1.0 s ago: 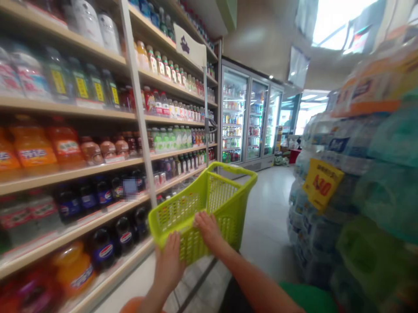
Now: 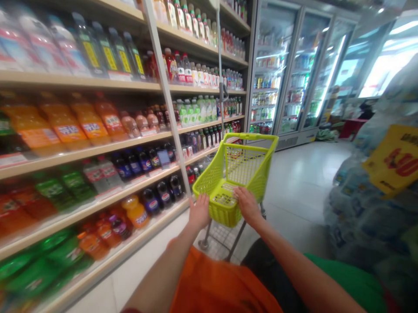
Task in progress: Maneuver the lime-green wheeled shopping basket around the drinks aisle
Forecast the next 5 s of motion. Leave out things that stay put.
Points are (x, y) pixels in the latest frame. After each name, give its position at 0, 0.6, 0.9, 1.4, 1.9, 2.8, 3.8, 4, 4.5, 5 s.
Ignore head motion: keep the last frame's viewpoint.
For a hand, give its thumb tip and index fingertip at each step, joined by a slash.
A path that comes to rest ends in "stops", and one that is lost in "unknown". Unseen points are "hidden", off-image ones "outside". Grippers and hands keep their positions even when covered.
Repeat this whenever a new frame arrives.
small white wipe: (236, 192) (250, 194) (239, 197) (242, 196) (224, 197) (226, 196) (240, 194) (259, 192) (257, 193) (256, 195)
left hand: (208, 212)/(208, 196) (218, 212)/(218, 195) (223, 216)/(225, 199) (220, 217)/(220, 198) (216, 213)/(214, 194) (218, 217)/(220, 197) (219, 219)/(222, 200) (221, 219)/(224, 200) (222, 222)/(226, 202) (223, 222)/(226, 202)
right hand: (239, 197)/(233, 190) (249, 201)/(245, 192) (242, 200)/(238, 192) (244, 203)/(240, 194) (227, 205)/(223, 196) (227, 205)/(225, 196) (244, 203)/(240, 195) (257, 202)/(254, 191) (260, 198)/(255, 189) (259, 205)/(255, 192)

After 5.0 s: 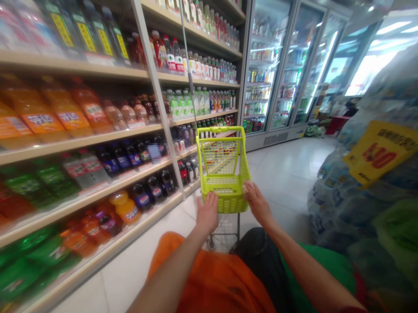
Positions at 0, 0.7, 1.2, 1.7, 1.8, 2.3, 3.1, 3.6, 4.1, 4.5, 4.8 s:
small white wipe: (246, 189) (236, 190) (214, 192) (213, 192) (224, 189) (229, 189) (218, 200) (234, 202) (247, 202) (243, 210) (234, 204)
left hand: (214, 216)/(217, 196) (209, 215)/(210, 195) (203, 213)/(205, 194) (201, 209)/(204, 191) (201, 209)/(204, 191) (199, 211)/(201, 192) (206, 230)/(209, 207) (218, 228)/(224, 207) (233, 229)/(242, 211) (229, 229)/(237, 212) (219, 227)/(226, 210)
right hand: (249, 198)/(245, 186) (238, 196)/(234, 187) (220, 197)/(214, 189) (217, 195)/(213, 187) (224, 194)/(220, 186) (230, 195)/(226, 186) (223, 212)/(216, 204) (237, 213)/(231, 203) (250, 212)/(247, 201) (247, 217)/(245, 206) (239, 211)/(236, 201)

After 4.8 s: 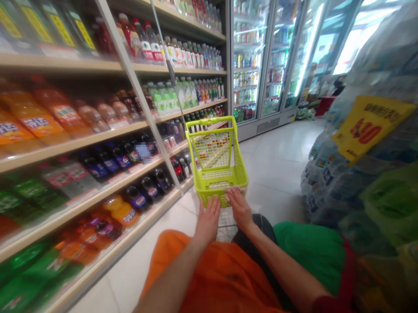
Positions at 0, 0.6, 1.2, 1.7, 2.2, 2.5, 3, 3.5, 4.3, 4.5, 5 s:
lime-green wheeled shopping basket: (217, 163) (217, 165) (218, 165) (216, 165) (216, 167) (216, 166) (220, 167) (221, 167) (219, 164) (218, 165) (209, 171)
small white wipe: (227, 195) (201, 203) (206, 203) (238, 181) (230, 185) (222, 186) (242, 180) (236, 186) (263, 175) (268, 170) (258, 168)
left hand: (214, 218)/(221, 201) (196, 219)/(198, 200) (197, 210)/(199, 192) (199, 205)/(203, 188) (198, 205)/(202, 188) (199, 203)/(202, 188) (221, 208)/(222, 191) (226, 198)/(233, 183) (232, 190)/(236, 171) (218, 184)/(222, 168) (205, 188)/(210, 170)
right hand: (233, 201)/(229, 191) (208, 210)/(199, 203) (211, 207)/(204, 199) (237, 188)/(233, 180) (232, 189)/(227, 181) (224, 190)/(220, 182) (244, 184)/(239, 177) (242, 193)/(236, 183) (265, 178)/(258, 174) (268, 172)/(262, 170) (257, 170)/(252, 165)

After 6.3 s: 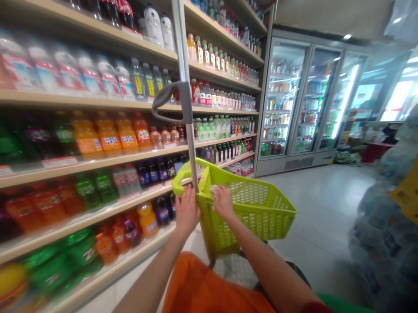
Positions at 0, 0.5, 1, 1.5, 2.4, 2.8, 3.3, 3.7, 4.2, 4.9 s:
small white wipe: (214, 191) (210, 190) (224, 197) (222, 197) (250, 203) (257, 204) (255, 204) (253, 203) (252, 203) (225, 198)
left hand: (195, 207)/(194, 189) (198, 207)/(198, 189) (214, 207)/(219, 190) (213, 208)/(216, 191) (219, 211)/(222, 196) (229, 215)/(232, 199) (236, 217)/(240, 201) (233, 215)/(235, 199) (226, 213)/(229, 197) (211, 207)/(213, 192)
right hand: (216, 196)/(212, 188) (212, 198)/(208, 185) (226, 205)/(223, 192) (224, 202)/(219, 191) (251, 208)/(247, 199) (259, 210)/(254, 200) (280, 212)/(274, 203) (268, 209)/(262, 199) (256, 208)/(251, 198) (229, 203)/(224, 193)

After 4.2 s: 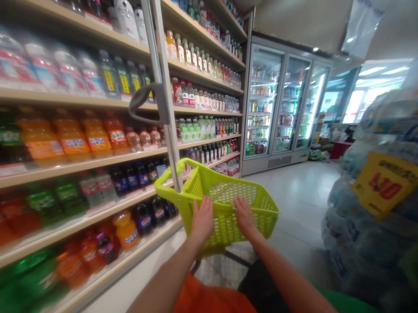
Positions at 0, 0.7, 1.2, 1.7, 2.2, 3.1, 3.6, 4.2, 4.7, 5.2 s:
lime-green wheeled shopping basket: (219, 205) (220, 207) (219, 208) (209, 215) (209, 217) (208, 216) (206, 213) (205, 210) (216, 207) (219, 204)
small white wipe: (234, 204) (208, 201) (197, 201) (155, 130) (159, 158) (162, 170) (162, 180) (162, 191) (167, 185) (181, 216)
left hand: (208, 217)/(211, 200) (192, 212)/(194, 195) (187, 212)/(187, 194) (170, 197)/(162, 180) (170, 204)/(164, 186) (166, 208)/(160, 189) unknown
right hand: (239, 208)/(234, 199) (211, 206)/(207, 196) (202, 206)/(197, 194) (163, 141)/(150, 128) (167, 168)/(155, 162) (169, 181)/(160, 176) unknown

